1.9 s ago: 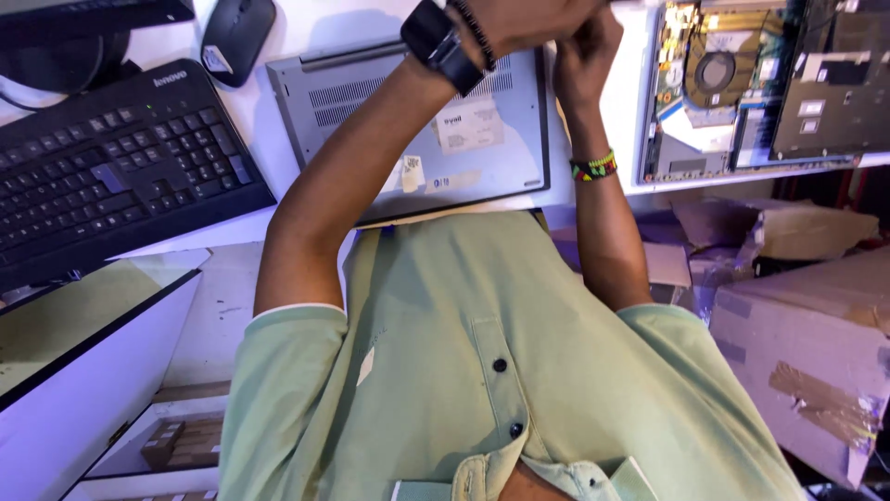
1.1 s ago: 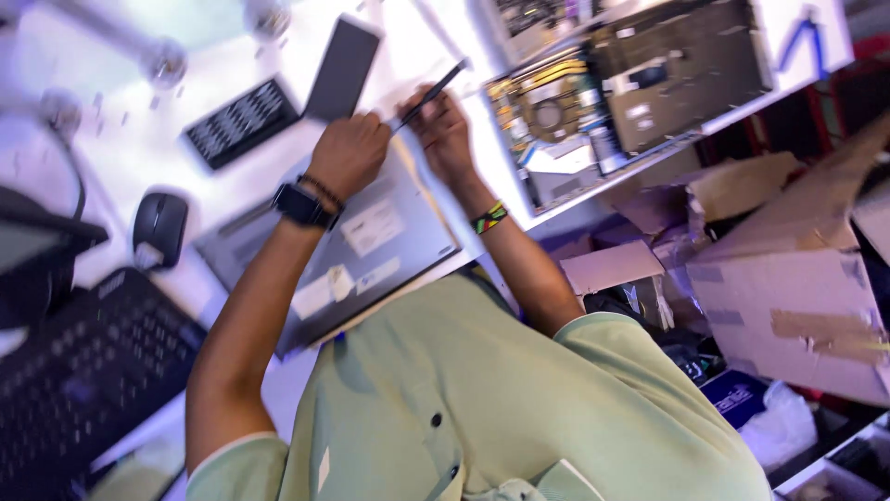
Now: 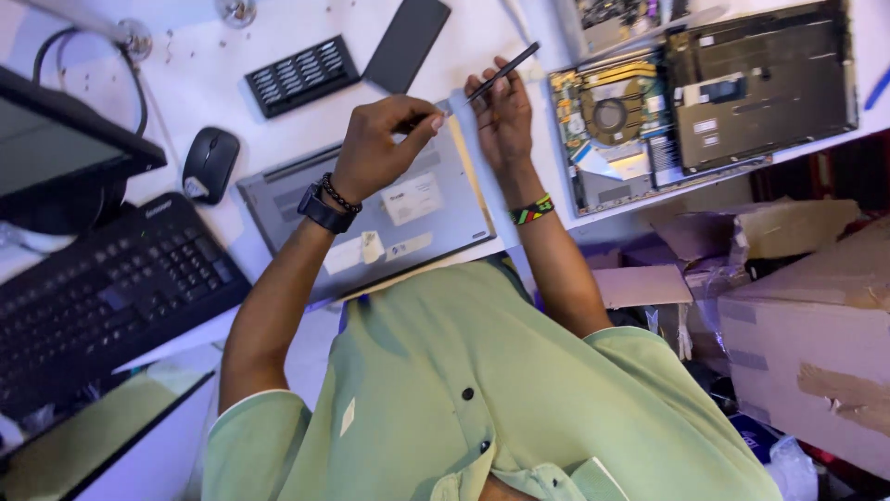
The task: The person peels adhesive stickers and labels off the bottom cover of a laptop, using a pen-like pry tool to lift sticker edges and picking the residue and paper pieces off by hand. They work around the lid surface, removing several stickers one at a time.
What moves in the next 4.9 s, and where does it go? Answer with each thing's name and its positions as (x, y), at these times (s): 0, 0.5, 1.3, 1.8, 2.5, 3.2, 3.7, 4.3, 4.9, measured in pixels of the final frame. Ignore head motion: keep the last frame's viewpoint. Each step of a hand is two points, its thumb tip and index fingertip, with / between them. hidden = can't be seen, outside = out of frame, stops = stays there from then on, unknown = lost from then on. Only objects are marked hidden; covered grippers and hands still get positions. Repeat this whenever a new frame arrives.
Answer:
black pen-like tool: (503, 71) (503, 75) (486, 143) (473, 210) (512, 185) stops
left hand: (438, 121)/(439, 117) (369, 231)/(367, 216) (291, 280)/(298, 281) (340, 265)/(341, 255) (348, 199)/(349, 200) (352, 192)/(352, 193) stops
right hand: (499, 82)/(498, 61) (499, 89)/(498, 66) (475, 146)/(472, 149) (452, 206)/(458, 207) (503, 183)/(492, 184) stops

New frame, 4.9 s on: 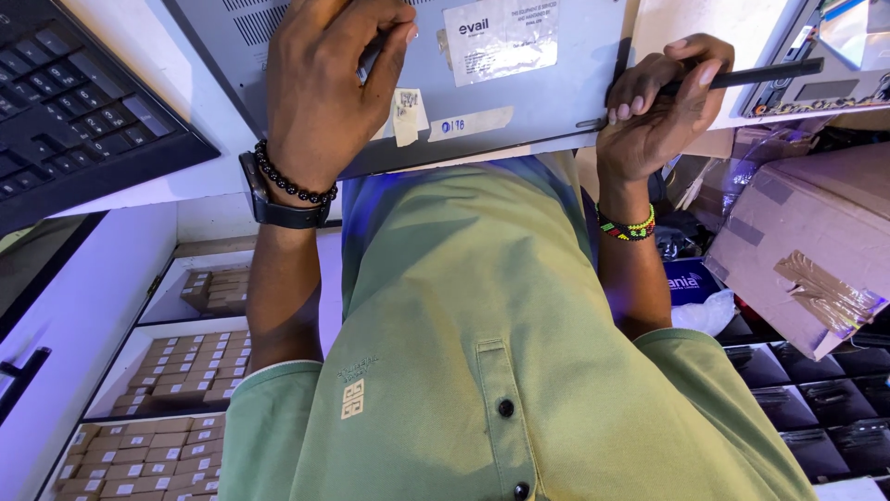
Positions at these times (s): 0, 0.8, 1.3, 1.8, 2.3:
left hand: (407, 21)/(403, 18) (409, 22)/(402, 26) (411, 20)/(404, 21) (414, 34)/(408, 32) (425, 36)/(424, 38)

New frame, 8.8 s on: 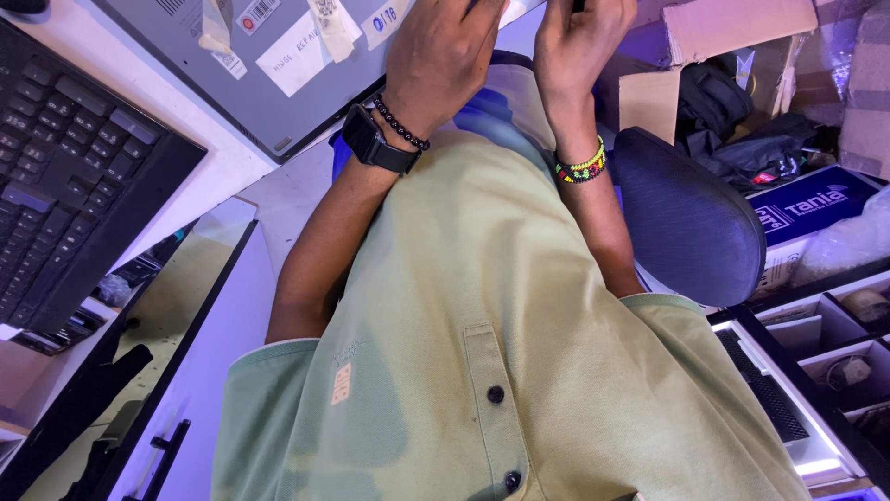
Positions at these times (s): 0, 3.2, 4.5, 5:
black pen-like tool: (578, 6) (580, 12) outside (407, 46)
left hand: (493, 6)/outside (482, 18)/(499, 12) (316, 75)/(307, 45) (321, 44)/(318, 34)
right hand: outside/(577, 17) outside/(589, 27) outside/(437, 2) (383, 12)/(371, 14)

